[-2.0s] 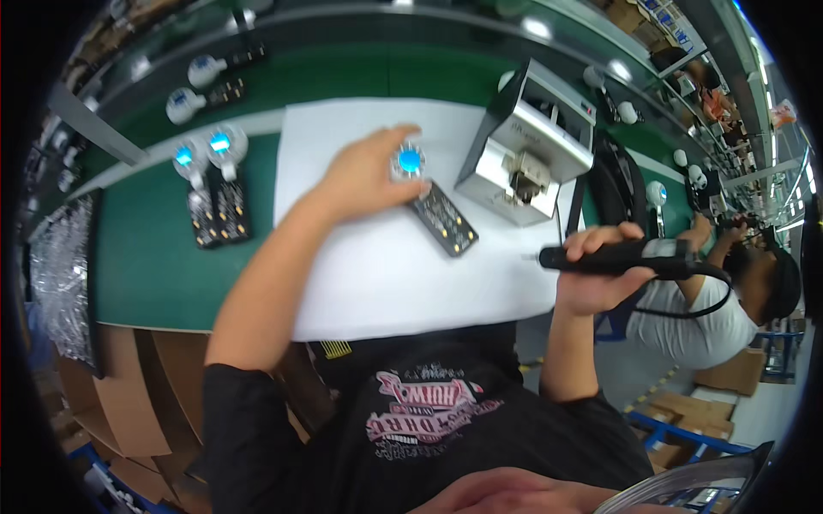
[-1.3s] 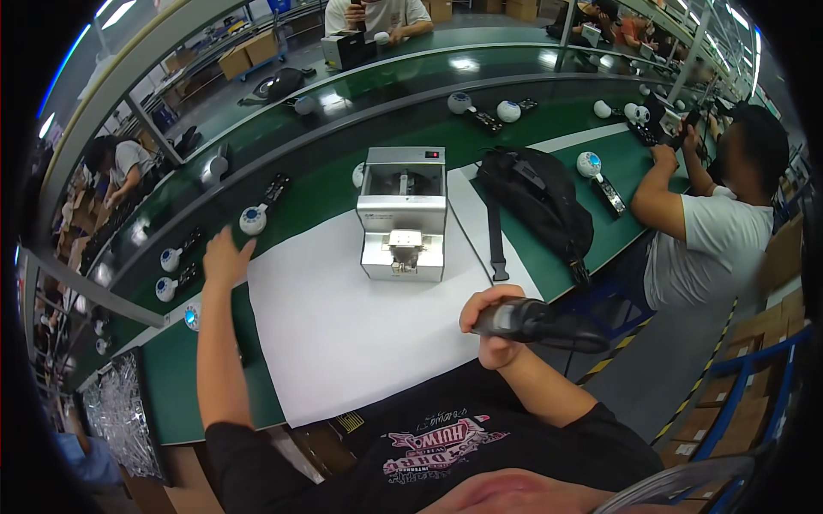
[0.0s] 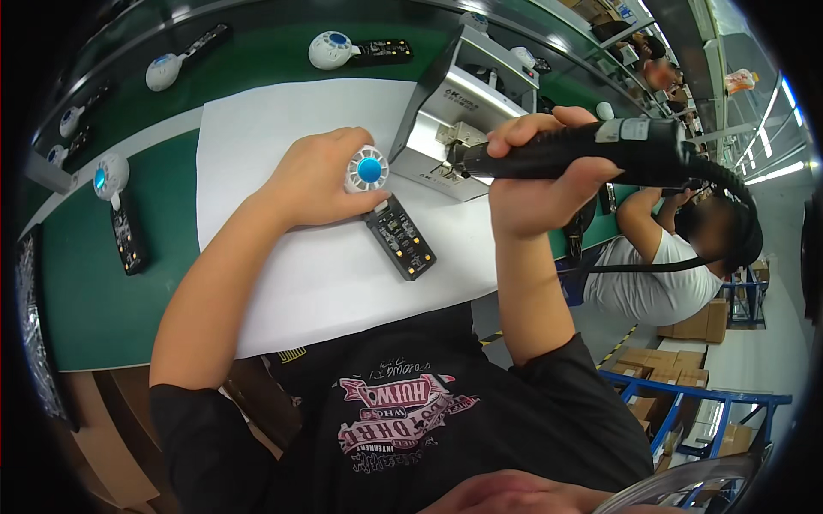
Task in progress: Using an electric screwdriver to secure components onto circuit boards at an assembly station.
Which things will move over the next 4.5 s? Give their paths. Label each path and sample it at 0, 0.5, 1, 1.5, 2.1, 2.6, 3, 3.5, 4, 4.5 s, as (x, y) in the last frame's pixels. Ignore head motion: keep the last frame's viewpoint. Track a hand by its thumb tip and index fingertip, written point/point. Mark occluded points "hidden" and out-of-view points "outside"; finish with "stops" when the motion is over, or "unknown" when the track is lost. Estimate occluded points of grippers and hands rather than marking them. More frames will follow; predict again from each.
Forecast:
black electric screwdriver: (576, 150) (515, 167) (604, 180) (530, 180) (500, 181) (582, 155) (548, 212) (543, 213) (584, 149) (532, 225)
handheld fan with exposed circuit board: (387, 212) (386, 214) (385, 215) (382, 214) (383, 214) (378, 207) (374, 202) (378, 195) (377, 198) (370, 198)
left hand: (375, 194)/(369, 151) (382, 194)/(373, 153) (379, 194)/(374, 155) (376, 192)/(374, 149) (382, 188)/(375, 151) (367, 181)/(362, 141) (366, 176)/(356, 136) (368, 176)/(360, 136) (363, 173)/(351, 136) (362, 170)/(349, 131)
right hand: (618, 180)/(557, 92) (581, 202)/(493, 122) (673, 239)/(617, 116) (616, 216)/(511, 117) (578, 229)/(464, 137) (637, 188)/(570, 94) (612, 249)/(536, 163) (601, 249)/(521, 169) (637, 194)/(569, 104) (607, 268)/(521, 166)

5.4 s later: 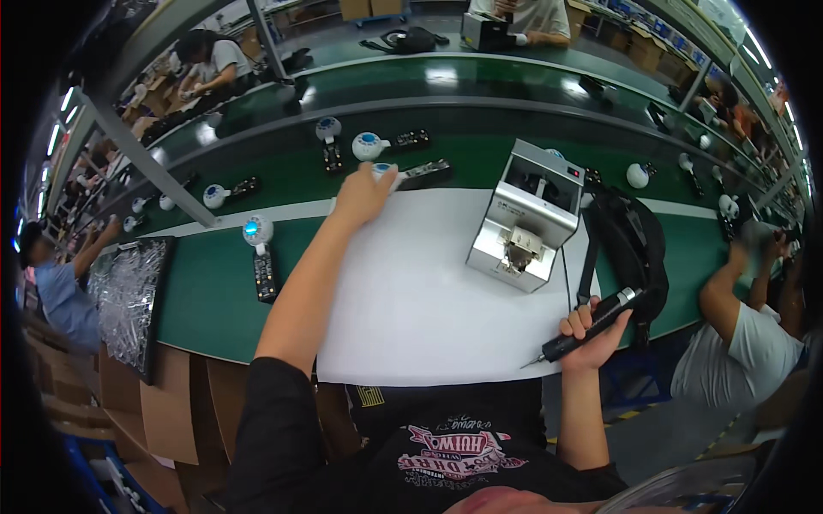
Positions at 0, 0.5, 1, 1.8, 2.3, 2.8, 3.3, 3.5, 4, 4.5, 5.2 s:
black electric screwdriver: (588, 326) (576, 323) (579, 321) (559, 224) (534, 267) (540, 283) (530, 293) (534, 291) (556, 282) (563, 299) (523, 298)
handheld fan with exposed circuit board: (331, 143) (309, 143) (437, 285) (454, 302) (451, 299) stops
left hand: (386, 173)/(363, 170) (310, 161)/(295, 168) (420, 322)/(391, 303) (464, 294)/(449, 264) (465, 288)/(449, 262) (463, 287)/(449, 260) (463, 287)/(449, 258) (463, 286)/(449, 258) (461, 285)/(447, 256) (459, 278)/(442, 250) (461, 279)/(447, 249)
right hand: (630, 311)/(598, 299) (615, 310)/(582, 299) (619, 307)/(583, 293) (563, 250)/(557, 191) (579, 295)/(523, 229) (584, 322)/(531, 241) (573, 341)/(522, 247) (577, 338)/(525, 249) (607, 314)/(537, 239) (628, 344)/(564, 251) (583, 340)/(504, 259)

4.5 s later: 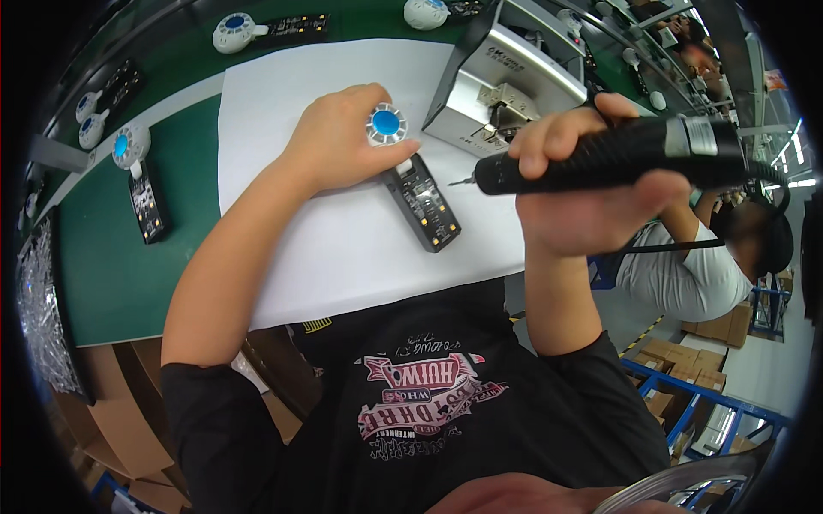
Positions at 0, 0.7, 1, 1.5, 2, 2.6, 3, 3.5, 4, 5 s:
black electric screwdriver: (607, 155) (562, 150) (652, 148) (606, 184) (578, 162) (600, 126) (564, 167) (585, 181) (564, 215) (584, 208)
handheld fan with exposed circuit board: (409, 175) (407, 176) (409, 171) (396, 152) (396, 148) (387, 145) (385, 144) (388, 146) (300, 18) (246, 17)
handheld fan with exposed circuit board: hidden hidden hidden hidden hidden hidden hidden outside outside (389, 159)
left hand: (410, 145)/(381, 114) (413, 146)/(388, 111) (404, 145)/(374, 111) (390, 124)/(358, 97) (390, 124)/(356, 97) (381, 121)/(347, 97) (377, 123)/(346, 98) (374, 124)/(343, 95) (297, 6)/(271, 2) (396, 134)/(364, 79)
right hand: (689, 216)/(608, 96) (640, 209)/(539, 91) (697, 208)/(641, 84) (661, 237)/(601, 126) (629, 198)/(557, 120) (663, 148)/(571, 67) (628, 211)/(545, 111) (632, 230)/(546, 141) (599, 202)/(568, 188) (624, 188)/(593, 169)

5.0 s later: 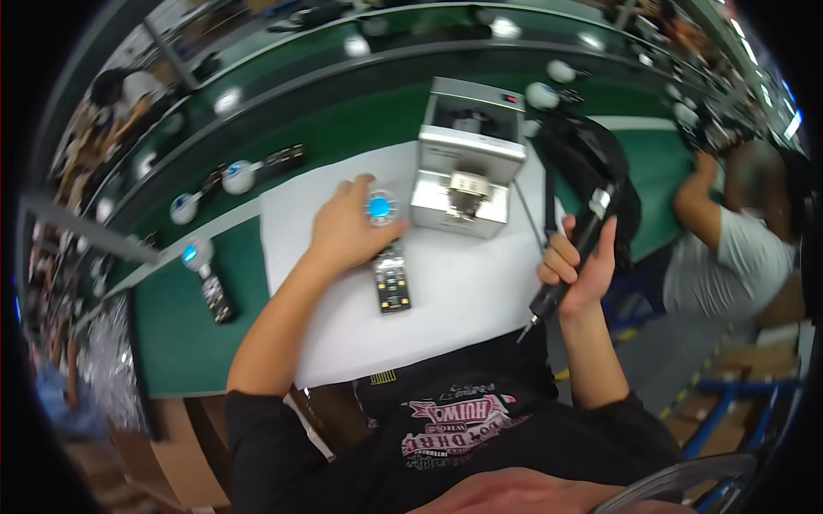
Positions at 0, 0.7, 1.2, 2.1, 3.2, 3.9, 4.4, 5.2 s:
black electric screwdriver: (572, 254) (535, 157) (507, 194) (535, 155) (494, 210) (541, 149) (541, 217) (573, 210)
handheld fan with exposed circuit board: (387, 249) (431, 268) (435, 259) (439, 257) (436, 256) (436, 250) (429, 244) (427, 248)
left hand: (399, 223)/(368, 181) (435, 249)/(413, 217) (441, 240)/(421, 215) (443, 241)/(421, 223) (440, 236)/(415, 216) (437, 233)/(414, 212) (430, 225)/(406, 205) (427, 226)/(402, 203)
right hand: (613, 222)/(570, 216) (559, 161)/(511, 119) (551, 200)/(487, 163) (584, 159)/(522, 126) (565, 235)/(470, 180) (600, 174)/(533, 117) (609, 230)/(527, 173) (645, 244)/(560, 167)

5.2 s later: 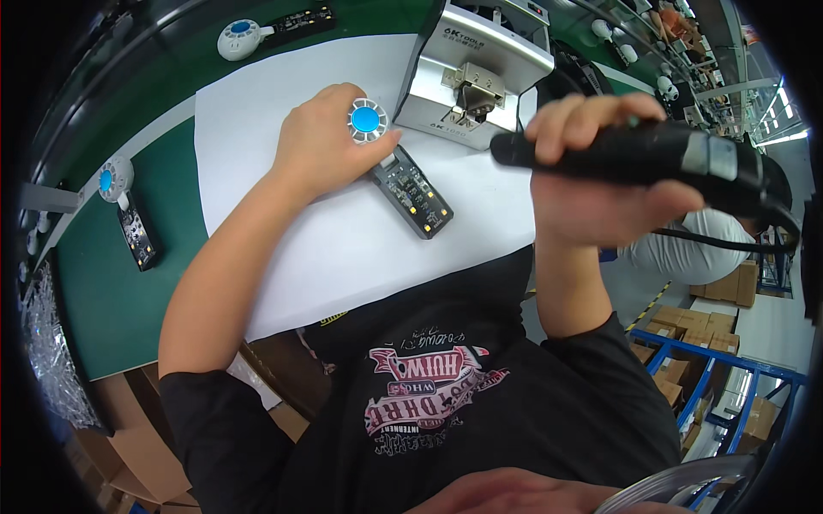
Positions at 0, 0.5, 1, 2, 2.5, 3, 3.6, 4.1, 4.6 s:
black electric screwdriver: (630, 157) (585, 147) (570, 198) (551, 181) (546, 180) (545, 187) (603, 105) (535, 87) (510, 76)
handheld fan with exposed circuit board: (396, 164) (390, 153) (389, 160) (272, 10) (205, 47) stops
handheld fan with exposed circuit board: (126, 209) (126, 209) (126, 209) (126, 209) (152, 216) (336, 164) (402, 156) (413, 143) (403, 143)
left hand: (393, 136)/(360, 105) (388, 126)/(352, 100) (388, 126)/(350, 102) (245, 41)/(215, 40) (151, 161)/(136, 154) (352, 149)/(364, 103) (399, 144)/(385, 101) (411, 130)/(394, 93) (402, 129)/(385, 94)
right hand: (697, 223)/(635, 101) (665, 197)/(576, 88) (650, 257)/(554, 137) (594, 170)/(558, 156) (593, 170)/(556, 152) (604, 183)/(562, 148) (619, 140)/(579, 41) (574, 108)/(507, 44) (551, 97)/(482, 40)

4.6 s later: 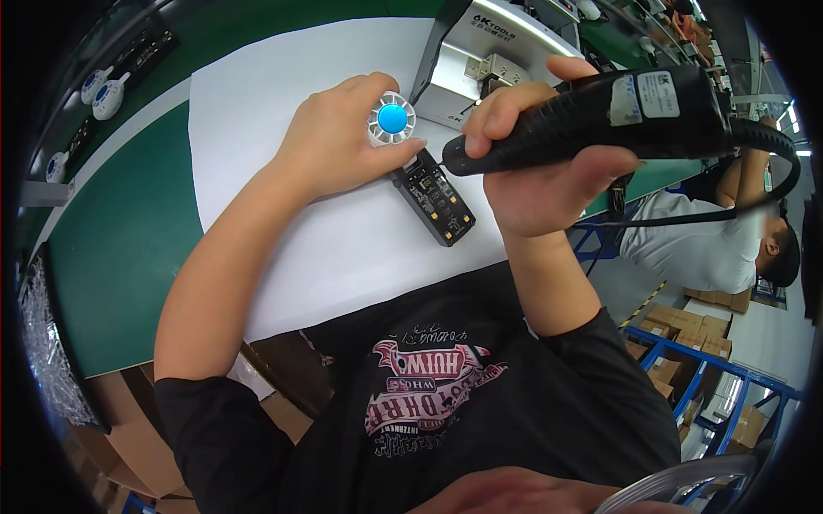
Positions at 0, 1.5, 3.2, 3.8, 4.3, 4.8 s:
black electric screwdriver: (585, 121) (547, 117) (590, 191) (655, 134) (662, 186) (611, 201)
handheld fan with exposed circuit board: (417, 167) (413, 165) hidden (389, 163) (392, 154) (393, 156)
right hand: (643, 179)/(544, 50) (624, 173)/(498, 52) (655, 247)/(587, 123) (693, 208)/(640, 56) (695, 255)/(662, 95) (677, 260)/(623, 125)

